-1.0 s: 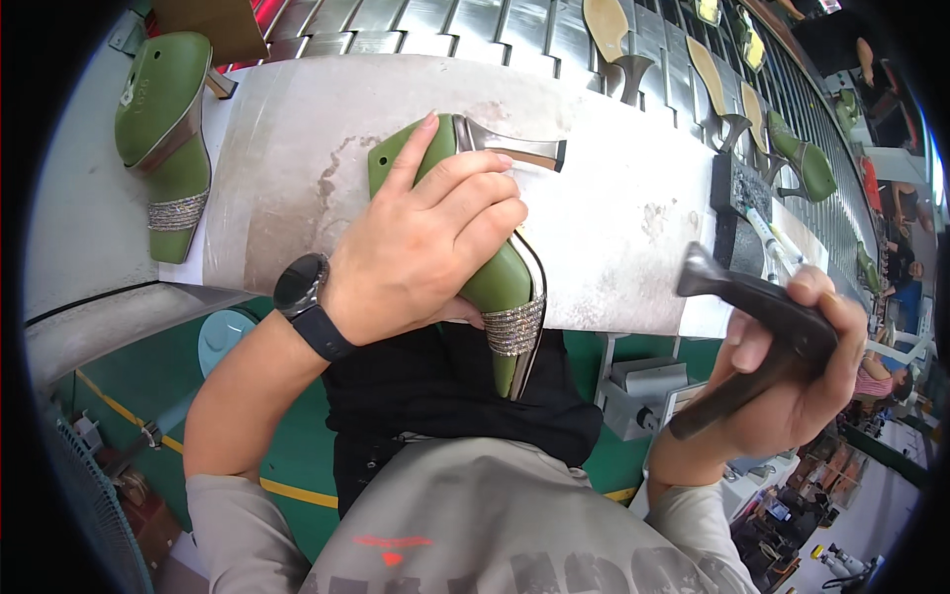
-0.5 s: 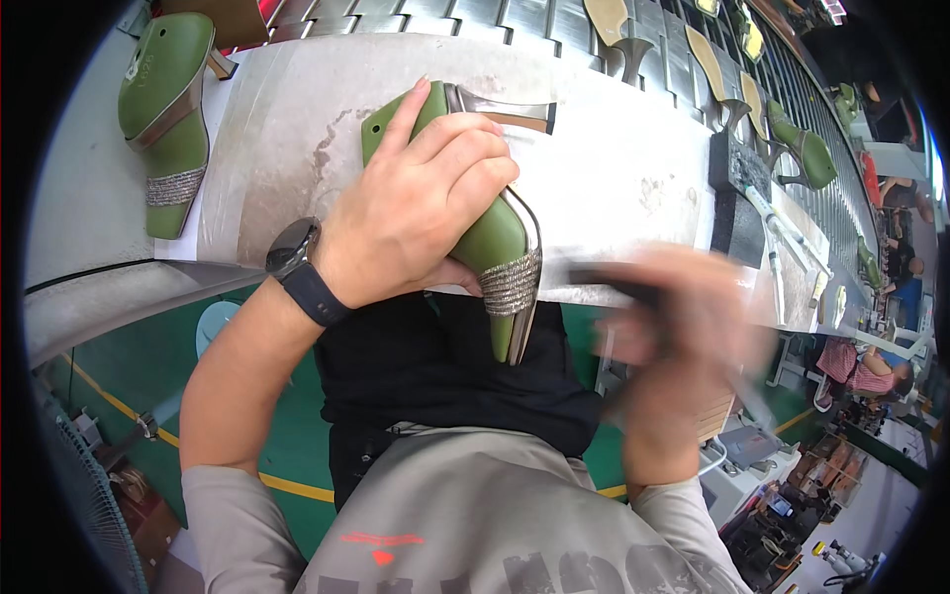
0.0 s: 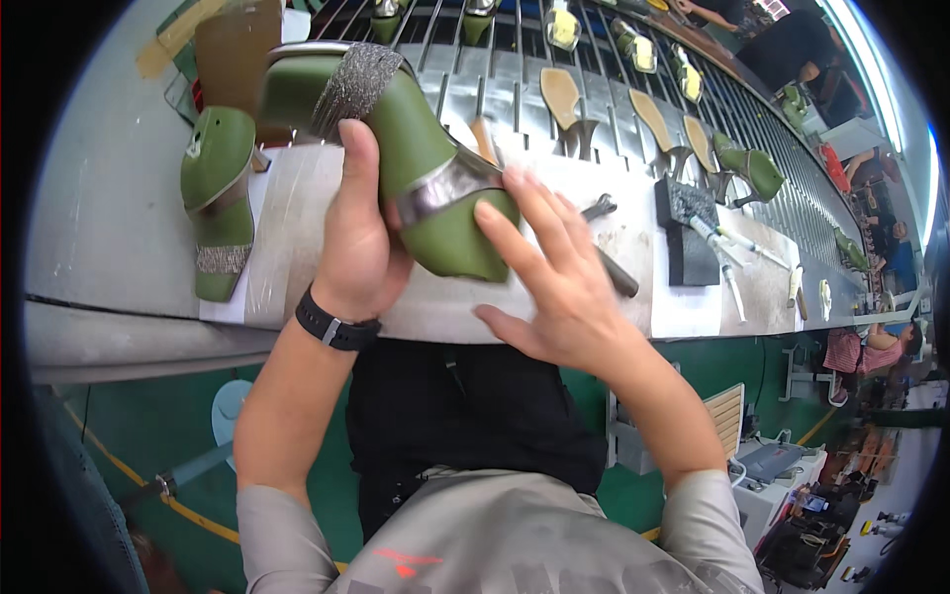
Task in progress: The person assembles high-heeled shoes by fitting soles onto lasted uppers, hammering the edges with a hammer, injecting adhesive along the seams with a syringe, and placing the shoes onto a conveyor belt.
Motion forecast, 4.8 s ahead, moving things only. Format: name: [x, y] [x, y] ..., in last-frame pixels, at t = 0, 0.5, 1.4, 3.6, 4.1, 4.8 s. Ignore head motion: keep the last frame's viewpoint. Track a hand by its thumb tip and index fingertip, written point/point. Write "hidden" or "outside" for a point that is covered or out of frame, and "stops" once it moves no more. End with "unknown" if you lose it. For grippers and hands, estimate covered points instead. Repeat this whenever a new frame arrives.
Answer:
green lasted shoe with heel and glitter strap: [408, 156] [466, 78] [482, 80] stops
green lasted upper with yellow underside: [687, 76] [687, 76] [687, 76] [338, 257] [322, 276] [350, 234]
tan sole with attached heel: [702, 153] [702, 153] [722, 74] [452, 189] [518, 298] [566, 336]
left hand: [365, 138]/[433, 124] [482, 300]/[481, 257] [466, 328]/[452, 297] [321, 234]/[338, 212] [291, 256]/[318, 220] [303, 215]/[359, 160]
right hand: [495, 279]/[499, 186] [473, 72]/[497, 71] [705, 82]/[724, 91] [446, 214]/[451, 232] [572, 383]/[564, 360] [550, 376]/[527, 366]

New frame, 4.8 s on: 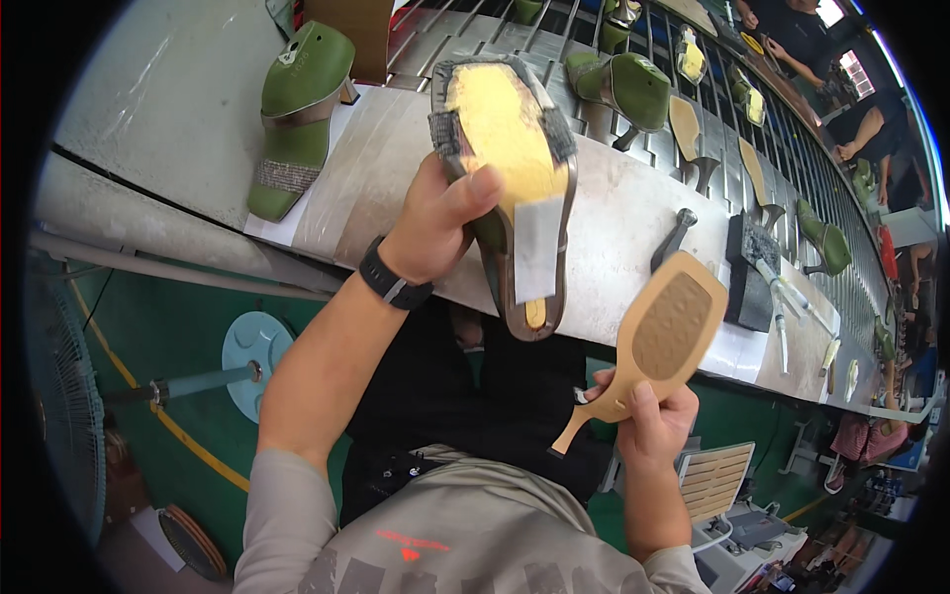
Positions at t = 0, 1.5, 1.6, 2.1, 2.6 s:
green lasted upper with yellow underside: [508, 186] [522, 273] [519, 270] [454, 330] [500, 270]
tan sole with attached heel: [653, 345] [539, 370] [540, 369] [532, 423] [592, 293]
left hand: [480, 149]/[526, 121] [523, 464]/[586, 256] [502, 383]/[584, 254] [533, 353]/[517, 325] [513, 136]/[589, 136]
right hand: [636, 376]/[613, 363] [550, 414]/[514, 420] [546, 414]/[513, 421] [489, 441]/[487, 452] [638, 304]/[560, 312]

